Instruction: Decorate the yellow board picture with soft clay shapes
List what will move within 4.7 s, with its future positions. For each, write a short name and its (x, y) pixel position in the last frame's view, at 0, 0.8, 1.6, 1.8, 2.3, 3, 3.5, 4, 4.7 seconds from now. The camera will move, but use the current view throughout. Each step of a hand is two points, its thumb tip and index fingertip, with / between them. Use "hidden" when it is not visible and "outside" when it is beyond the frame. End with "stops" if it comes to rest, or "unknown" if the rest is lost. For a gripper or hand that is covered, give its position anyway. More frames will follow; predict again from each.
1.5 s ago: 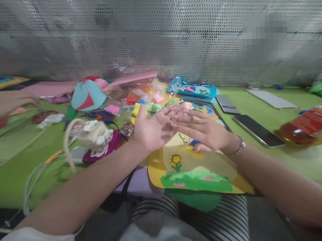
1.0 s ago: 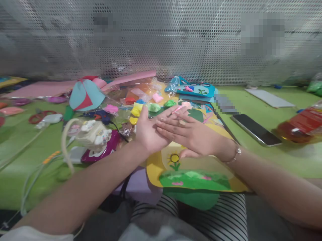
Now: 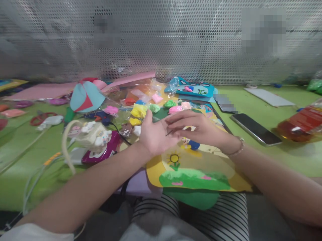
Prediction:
thin black clay strip: (170, 132) (178, 115) (169, 126) stops
left hand: (150, 111)/(176, 112) (153, 101)/(157, 95) (174, 139)/(165, 120) (173, 138)/(165, 121) (172, 137)/(164, 120) (171, 137)/(165, 127) (172, 137)/(168, 131) stops
right hand: (176, 134)/(168, 132) (179, 114)/(177, 113) (169, 126)/(168, 128) (169, 126)/(168, 128) (169, 125)/(168, 127) (170, 126)/(168, 129) (171, 127)/(169, 129) stops

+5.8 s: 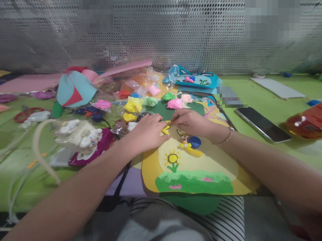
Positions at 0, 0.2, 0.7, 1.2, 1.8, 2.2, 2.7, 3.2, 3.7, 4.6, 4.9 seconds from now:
left hand: (169, 135)/(165, 129) (169, 135)/(165, 130) (169, 135)/(165, 130) (170, 135)/(167, 129) (170, 135)/(165, 131) (168, 135)/(166, 130) (169, 136)/(164, 133) (153, 122)/(153, 117) (150, 119)/(149, 116) (170, 117)/(174, 110) (171, 118)/(175, 112)
right hand: (177, 123)/(170, 128) (177, 125)/(170, 130) (179, 129)/(174, 135) (177, 135)/(171, 137) (176, 130)/(170, 131) (175, 130)/(170, 131) (174, 132)/(168, 131) (175, 124)/(171, 127) (177, 123)/(171, 124) (183, 110)/(180, 111) (182, 115)/(177, 115)

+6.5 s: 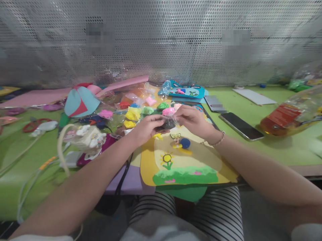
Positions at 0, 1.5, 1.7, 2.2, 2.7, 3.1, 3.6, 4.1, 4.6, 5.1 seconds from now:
yellow picture board: (184, 153) (185, 167) (180, 152) (186, 158) (187, 175) stops
left hand: (166, 122)/(168, 121) (152, 129)/(157, 128) (153, 120)/(155, 111) (156, 117)/(157, 117) (160, 122)/(160, 125) (157, 124)/(158, 127) (157, 123)/(157, 127) (163, 126)/(160, 128) (160, 123)/(160, 118) (159, 123)/(160, 119)
right hand: (175, 116)/(175, 120) (181, 130)/(181, 133) (181, 121)/(183, 123) (188, 123)/(190, 123) (179, 122)/(178, 125) (177, 132)/(171, 134) (176, 133)/(171, 135) (177, 112)/(191, 123) (174, 116)/(180, 122) (174, 121)/(177, 121)

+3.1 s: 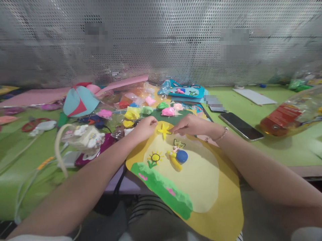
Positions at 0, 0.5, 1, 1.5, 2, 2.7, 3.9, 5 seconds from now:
yellow picture board: (186, 174) (185, 174) (185, 174) (186, 174) (186, 174) (186, 174) (192, 180) (193, 180)
left hand: (156, 124)/(157, 127) (156, 123)/(157, 126) (162, 126)/(160, 128) (160, 123)/(160, 118) (159, 123)/(160, 119) (158, 125)/(159, 121) (160, 129)/(162, 127) (162, 128)/(164, 129)
right hand: (176, 132)/(170, 134) (176, 133)/(170, 135) (177, 112)/(190, 123) (174, 115)/(180, 122) (173, 121)/(177, 121) (173, 114)/(179, 123) (175, 112)/(181, 123) (176, 118)/(173, 116)

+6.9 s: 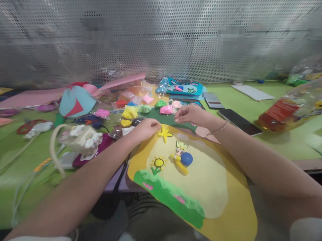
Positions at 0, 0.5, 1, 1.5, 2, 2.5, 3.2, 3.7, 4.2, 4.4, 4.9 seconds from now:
right hand: (174, 122)/(175, 120) (172, 121)/(175, 124) (173, 124)/(174, 125) (171, 123)/(176, 125) (171, 122)/(178, 127) (171, 123)/(177, 127) (172, 120)/(169, 119) (174, 124)/(170, 119) (173, 124)/(173, 121) (173, 123)/(174, 123) (173, 125)/(173, 124)

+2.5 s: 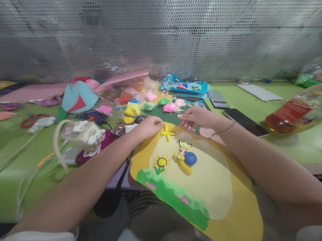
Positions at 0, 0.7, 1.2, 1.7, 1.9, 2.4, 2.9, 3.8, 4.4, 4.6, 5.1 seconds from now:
yellow picture board: (196, 177) (196, 177) (196, 177) (196, 178) (196, 178) (195, 177) (195, 177) (194, 174) (192, 171) stops
right hand: (175, 121)/(181, 126) (176, 119)/(172, 117) (178, 122)/(174, 117) (177, 122)/(177, 119) (176, 121)/(178, 122) (177, 124)/(177, 122) (176, 124)/(177, 125) (175, 123)/(177, 125) (175, 124)/(175, 125) (173, 118)/(178, 125) (175, 125)/(173, 124)

